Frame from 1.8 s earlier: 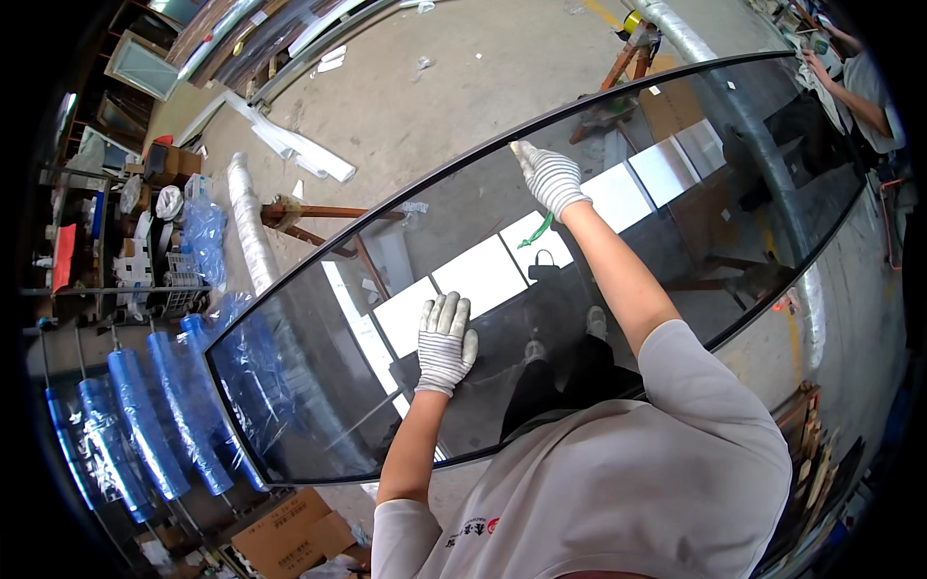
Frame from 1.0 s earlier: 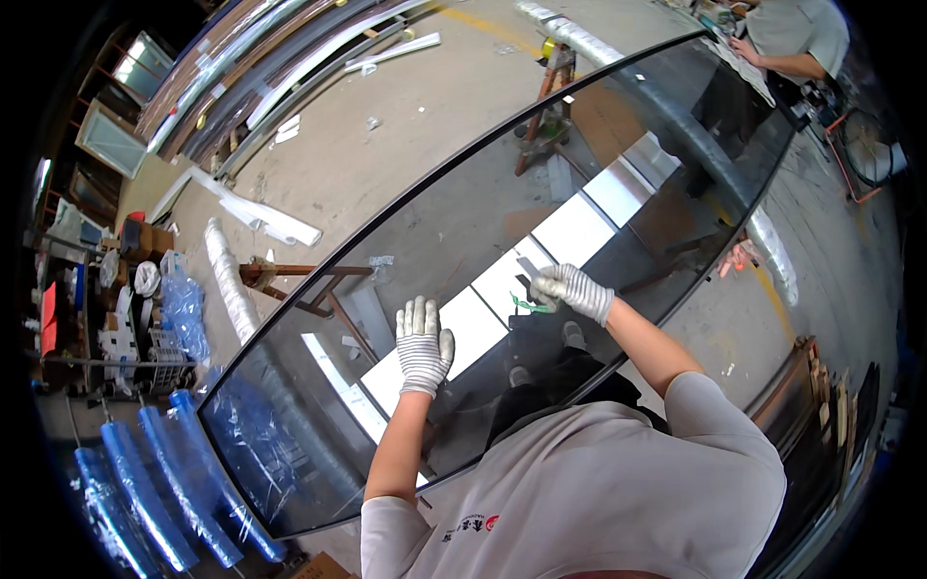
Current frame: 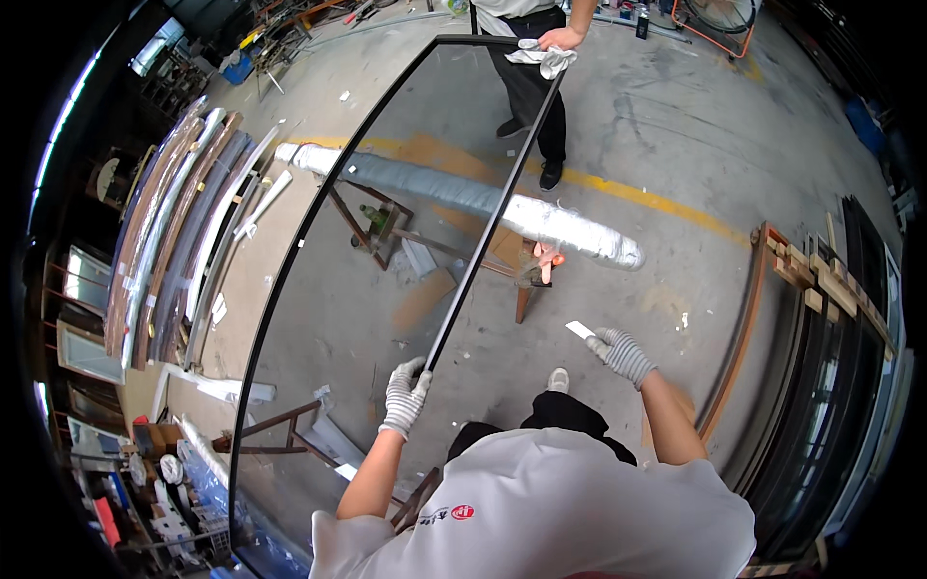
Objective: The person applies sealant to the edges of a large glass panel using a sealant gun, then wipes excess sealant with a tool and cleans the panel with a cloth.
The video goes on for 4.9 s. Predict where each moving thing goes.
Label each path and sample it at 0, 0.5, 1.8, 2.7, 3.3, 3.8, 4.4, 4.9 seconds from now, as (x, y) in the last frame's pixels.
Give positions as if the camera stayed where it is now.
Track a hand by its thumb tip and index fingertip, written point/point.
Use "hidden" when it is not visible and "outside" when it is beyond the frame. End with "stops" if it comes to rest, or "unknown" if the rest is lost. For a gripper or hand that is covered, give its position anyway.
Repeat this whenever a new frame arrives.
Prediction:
metal scraper blade with green cord: (582, 333) (604, 309) (614, 230) (675, 178) (620, 126) (539, 95) (548, 97) (558, 99)
left hand: (427, 376)/(418, 360) (497, 307)/(480, 278) (517, 195)/(481, 177) (517, 183)/(487, 161) (547, 142)/(520, 127) (513, 168)/(493, 168) (380, 195)/(360, 206) (360, 192)/(353, 200)
right hand: (588, 343)/(588, 344) (605, 315)/(604, 325) (611, 226)/(608, 233) (680, 184)/(686, 192) (617, 133)/(627, 136) (547, 95)/(548, 98) (552, 98)/(556, 96) (556, 100)/(561, 99)

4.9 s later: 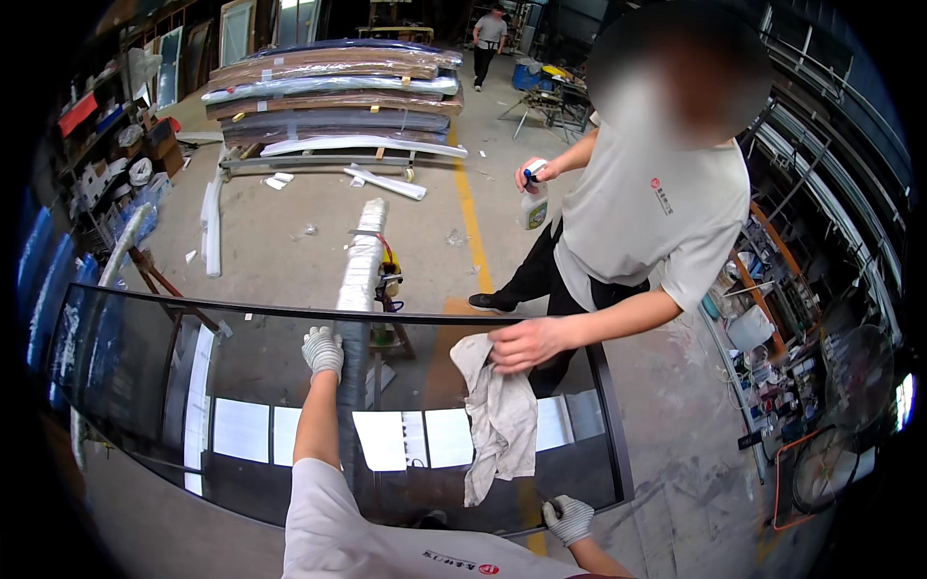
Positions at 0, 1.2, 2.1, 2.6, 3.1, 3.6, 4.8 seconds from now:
metal scraper blade with green cord: (550, 505) (520, 492) (554, 482) (544, 487) (535, 492) stops
left hand: (338, 340)/(328, 336) (443, 498)/(440, 498) (425, 551)/(425, 541) (433, 547)/(433, 545) (432, 541)/(434, 538) (454, 540)/(460, 536) (469, 533)/(475, 528)
right hand: (546, 505)/(553, 506) (527, 502)/(530, 500) (555, 494)/(553, 495) (551, 497)/(552, 497) (538, 501)/(539, 501) stops

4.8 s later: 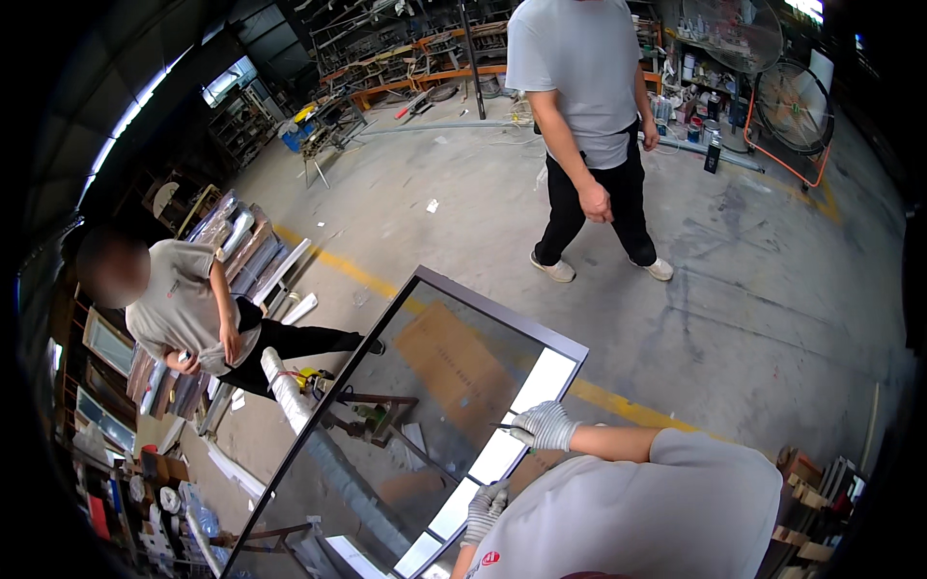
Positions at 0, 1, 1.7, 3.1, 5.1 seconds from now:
metal scraper blade with green cord: (508, 426) (503, 425) (504, 428) (517, 410) (516, 381)
right hand: (515, 432)/(525, 427) (512, 433)/(521, 428) (514, 433)/(522, 427) (526, 418)/(534, 412) (521, 390)/(527, 383)

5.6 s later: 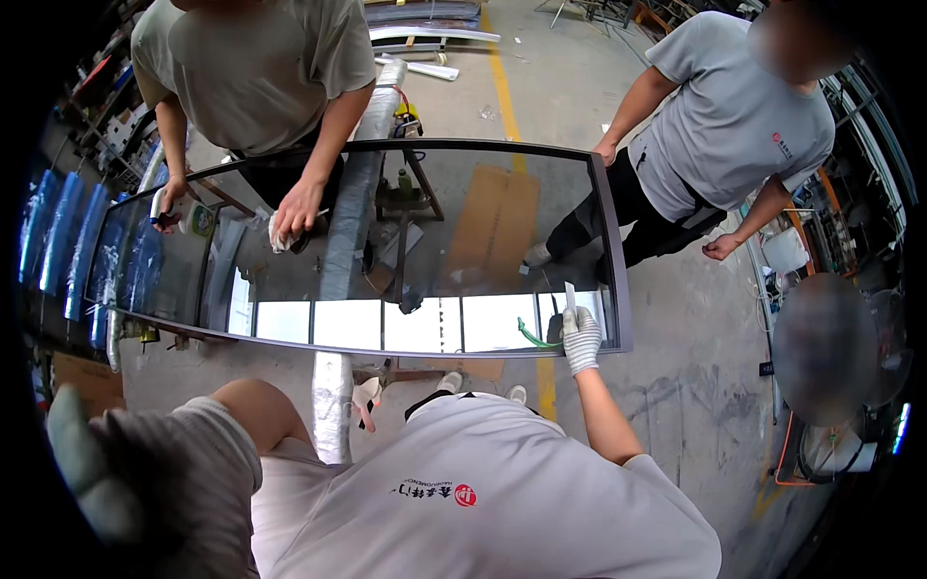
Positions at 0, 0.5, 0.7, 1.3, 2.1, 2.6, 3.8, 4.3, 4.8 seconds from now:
metal scraper blade with green cord: (571, 298) (574, 303) (572, 302) (559, 357) (554, 353) (554, 357) (578, 357) (540, 386) (471, 415)
left hand: (148, 564)/(95, 453) (441, 347)/(447, 337) (474, 374)/(476, 366) (483, 375)/(480, 373) (482, 371)/(483, 367) (488, 368)/(484, 366) (516, 381)/(512, 377) (508, 432)/(502, 424) (435, 474)/(431, 467)
right hand: (563, 310)/(564, 315) (572, 311)/(565, 321) (572, 311)/(566, 321) (558, 365)/(551, 382) (550, 364)/(543, 373) (551, 368)/(543, 376) (582, 369)/(572, 374) (544, 398)/(546, 408) (474, 432)/(485, 434)

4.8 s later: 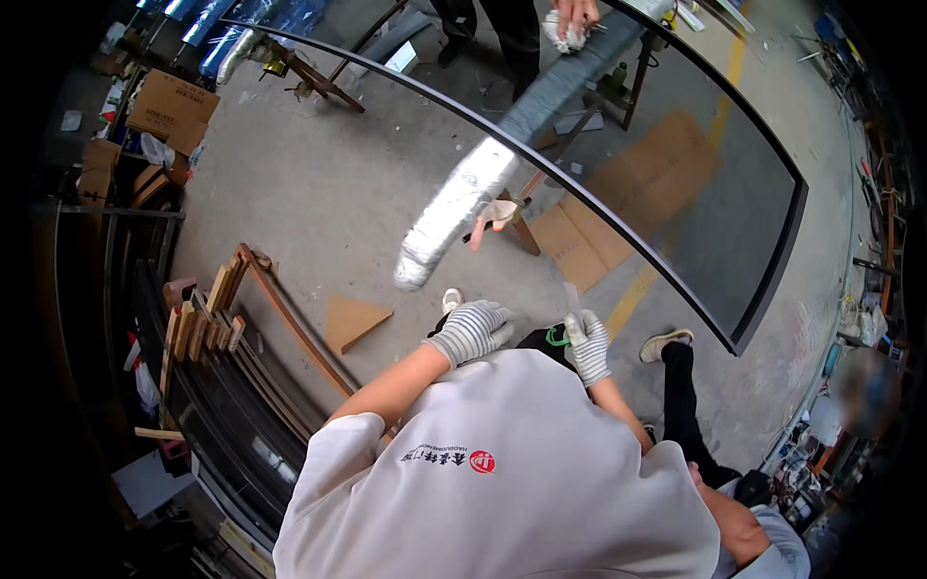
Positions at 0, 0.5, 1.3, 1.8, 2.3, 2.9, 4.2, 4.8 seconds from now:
metal scraper blade with green cord: (574, 301) (419, 213) (409, 233) (427, 223) (304, 124) (294, 15) (266, 12) (272, 10)
left hand: (508, 330)/(506, 321) (341, 290)/(343, 282) (350, 199)/(357, 196) (327, 176)/(335, 175) (269, 127)/(277, 130) (228, 127)/(232, 129) (209, 73)/(213, 72) (245, 12)/(249, 1)
right hand: (565, 319)/(570, 328) (419, 229)/(427, 226) (414, 255)/(420, 249) (421, 233)/(429, 238) (302, 127)/(310, 128) (291, 20)/(295, 25) (262, 12)/(268, 17) (266, 12)/(269, 19)

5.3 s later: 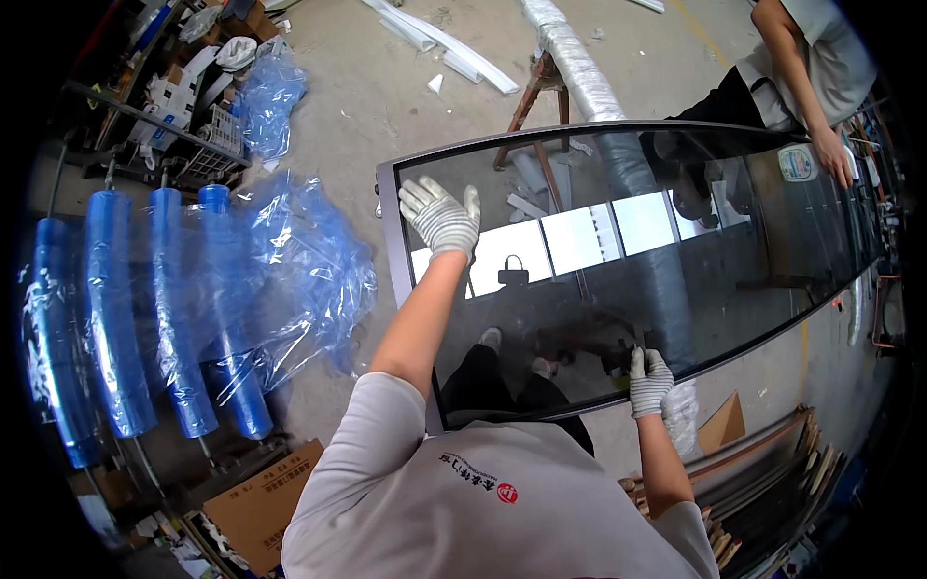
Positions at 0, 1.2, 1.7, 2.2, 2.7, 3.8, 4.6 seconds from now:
metal scraper blade with green cord: (639, 342) (626, 333) (695, 304) (703, 308) (629, 462) (619, 402) (628, 386)
left hand: (469, 192)/(420, 179) (534, 398)/(559, 365) (477, 214)/(449, 185) (628, 359)/(658, 337) (735, 321)/(753, 301) (473, 382)/(504, 366) (487, 384)/(516, 370)
right hand: (636, 348)/(638, 359) (632, 346)/(627, 356) (700, 317)/(691, 327) (713, 326)/(695, 332) (635, 467)/(615, 473) (619, 406)/(610, 401) (605, 405)/(622, 399)

